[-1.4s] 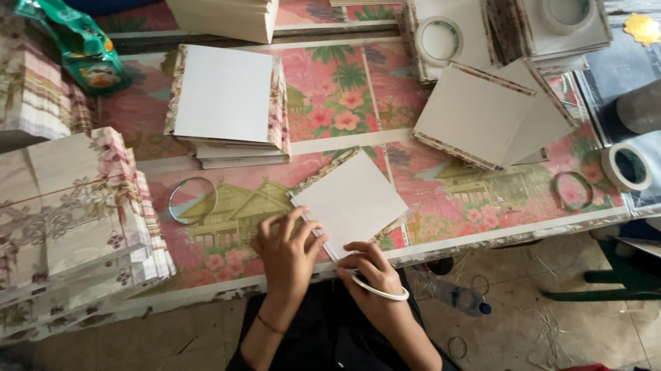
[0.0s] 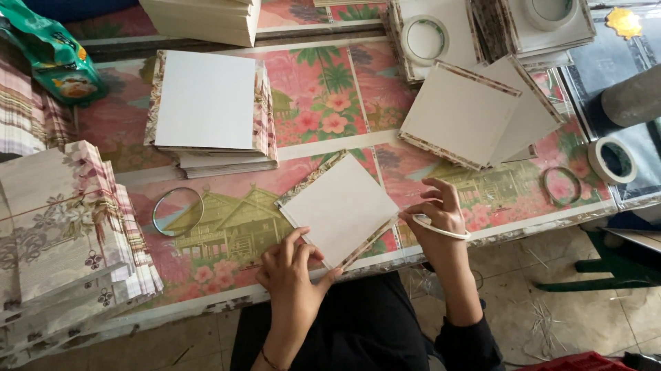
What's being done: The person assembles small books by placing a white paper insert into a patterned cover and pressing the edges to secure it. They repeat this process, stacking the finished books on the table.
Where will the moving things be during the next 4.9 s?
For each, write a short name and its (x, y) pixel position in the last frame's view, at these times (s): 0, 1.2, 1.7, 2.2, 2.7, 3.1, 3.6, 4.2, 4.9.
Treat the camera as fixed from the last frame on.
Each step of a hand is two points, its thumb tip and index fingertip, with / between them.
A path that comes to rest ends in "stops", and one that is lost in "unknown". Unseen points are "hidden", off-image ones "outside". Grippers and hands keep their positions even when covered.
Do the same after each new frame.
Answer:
thin white tape roll: (441, 228) (385, 301) (384, 289) (462, 269) (427, 281) (373, 292) (385, 278) (447, 232) (415, 261)
white card with floral edges: (339, 210) (356, 223) (356, 226) (356, 226) (357, 216) (342, 208) (340, 207) (340, 207) (328, 207)
left hand: (340, 275)/(319, 266) (328, 273)/(318, 247) (334, 281)/(322, 253) (329, 281)/(318, 257) (306, 244)/(291, 226) (329, 259)/(323, 248) (328, 267)/(321, 249) (334, 269)/(321, 252) (305, 257)/(287, 236)
right hand: (402, 214)/(407, 212) (344, 282)/(348, 277) (344, 270)/(349, 271) (418, 253)/(422, 253) (390, 266)/(394, 266) (335, 273)/(334, 261) (346, 258)/(349, 256) (404, 220)/(410, 219) (382, 241)/(384, 239)

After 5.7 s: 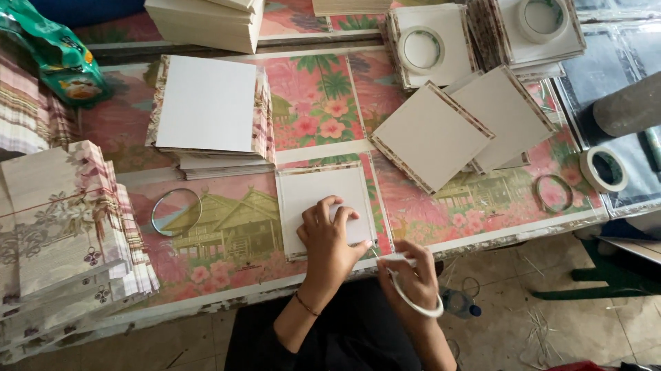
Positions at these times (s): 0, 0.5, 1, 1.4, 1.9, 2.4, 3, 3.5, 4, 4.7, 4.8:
thin white tape roll: (417, 295) (441, 293) (485, 252) (424, 279) (355, 292) (351, 293) (415, 261) (377, 297) (379, 295) (412, 254) (428, 241)
white card with floral edges: (325, 210) (354, 249) (426, 145) stops
white card with floral edges: (206, 104) (206, 104) (206, 107) (311, 205) (318, 221) (318, 219) (319, 219) (333, 220) (330, 209) stops
left hand: (368, 246)/(354, 221) (387, 311)/(379, 258) (220, 167)/(217, 133) (327, 249)/(322, 234) (289, 270)/(283, 267) (293, 277)/(283, 267) (293, 278)/(283, 268) (327, 267)/(314, 249) (316, 269)/(306, 247) (324, 266)/(307, 252) (324, 267)/(308, 252)
right hand: (383, 261)/(386, 264) (400, 277)/(412, 267) (448, 216)/(486, 202) (391, 249)/(390, 242) (312, 277)/(313, 275) (311, 272)/(310, 267) (375, 242)/(383, 245) (346, 281)/(346, 279) (337, 273)/(338, 269) (361, 248)/(364, 239) (382, 234)/(388, 228)

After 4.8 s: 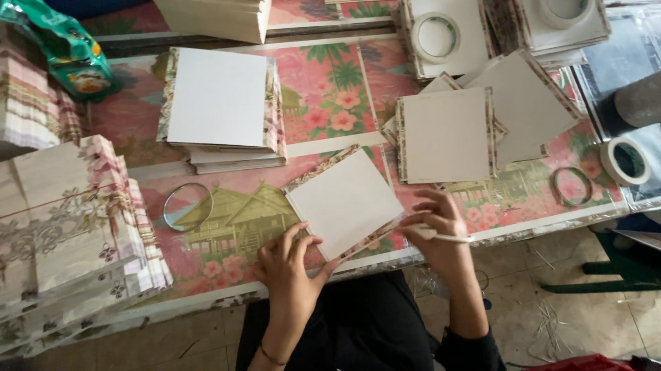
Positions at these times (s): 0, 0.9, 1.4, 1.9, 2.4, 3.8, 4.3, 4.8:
thin white tape roll: (444, 237) (378, 283) (382, 294) (383, 277) (453, 250) (392, 283) (401, 266) (452, 232)
left hand: (337, 263)/(321, 249) (334, 255)/(324, 244) (324, 265)/(317, 252) (327, 268)/(319, 257) (326, 270)/(313, 254) (333, 268)/(321, 235) stops
right hand: (396, 230)/(402, 224) (344, 271)/(345, 268) (342, 271)/(342, 267) (341, 258)/(345, 256) (405, 234)/(410, 233) (353, 264)/(354, 260) (359, 255)/(364, 250) (413, 220)/(418, 220)

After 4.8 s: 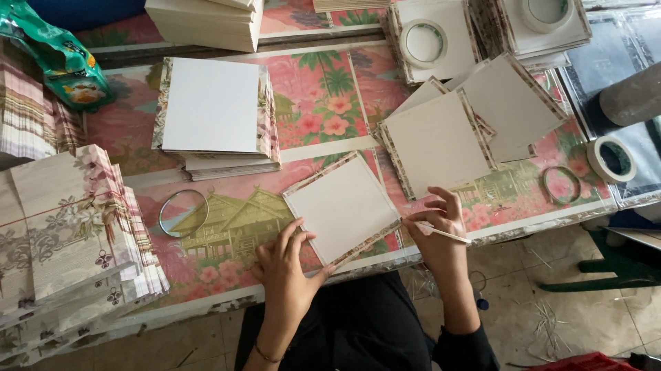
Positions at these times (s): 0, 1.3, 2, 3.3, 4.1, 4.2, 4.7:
thin white tape roll: (444, 233) (424, 280) (454, 284) (393, 279) (348, 284) (351, 287) (423, 266)
white card with floral edges: (342, 209) (329, 206) (364, 255) (450, 127) stops
white card with floral edges: (211, 105) (211, 105) (211, 105) (334, 217) stops
left hand: (332, 271)/(314, 243) (374, 245)/(359, 218) (394, 324)/(382, 258) (327, 256)/(325, 249) (298, 269)/(296, 254) stops
right hand: (405, 222)/(411, 221) (390, 258)/(390, 258) (416, 276)/(435, 245) (347, 259)/(345, 255) (305, 267)/(308, 265) (313, 264)/(318, 262) (384, 253)/(389, 254)

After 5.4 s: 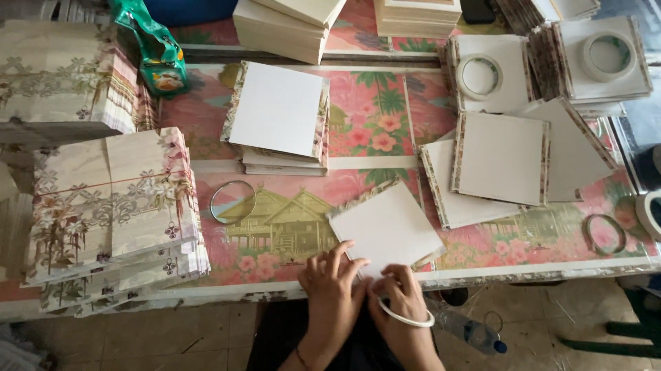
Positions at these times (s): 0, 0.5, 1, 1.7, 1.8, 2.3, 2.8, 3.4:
thin white tape roll: (406, 312) (408, 321) (409, 299) (475, 278) (469, 277) (404, 297) (415, 307) (414, 286)
white card with floral edges: (386, 231) (381, 227) (380, 227) (379, 225) (378, 225) (381, 221) stops
left hand: (366, 279)/(365, 263) (352, 278)/(353, 259) (363, 281)/(353, 267) (357, 281)/(348, 272) (356, 280)/(347, 271) (362, 267)/(348, 240) (353, 271)/(347, 252) (356, 275)/(347, 253)
right hand: (372, 291)/(375, 289) (372, 291)/(373, 285) (371, 274)/(375, 273) (435, 255)/(439, 254) (434, 257)/(437, 254) (369, 277)/(372, 276) (374, 280)/(375, 274) (373, 266)/(377, 264)

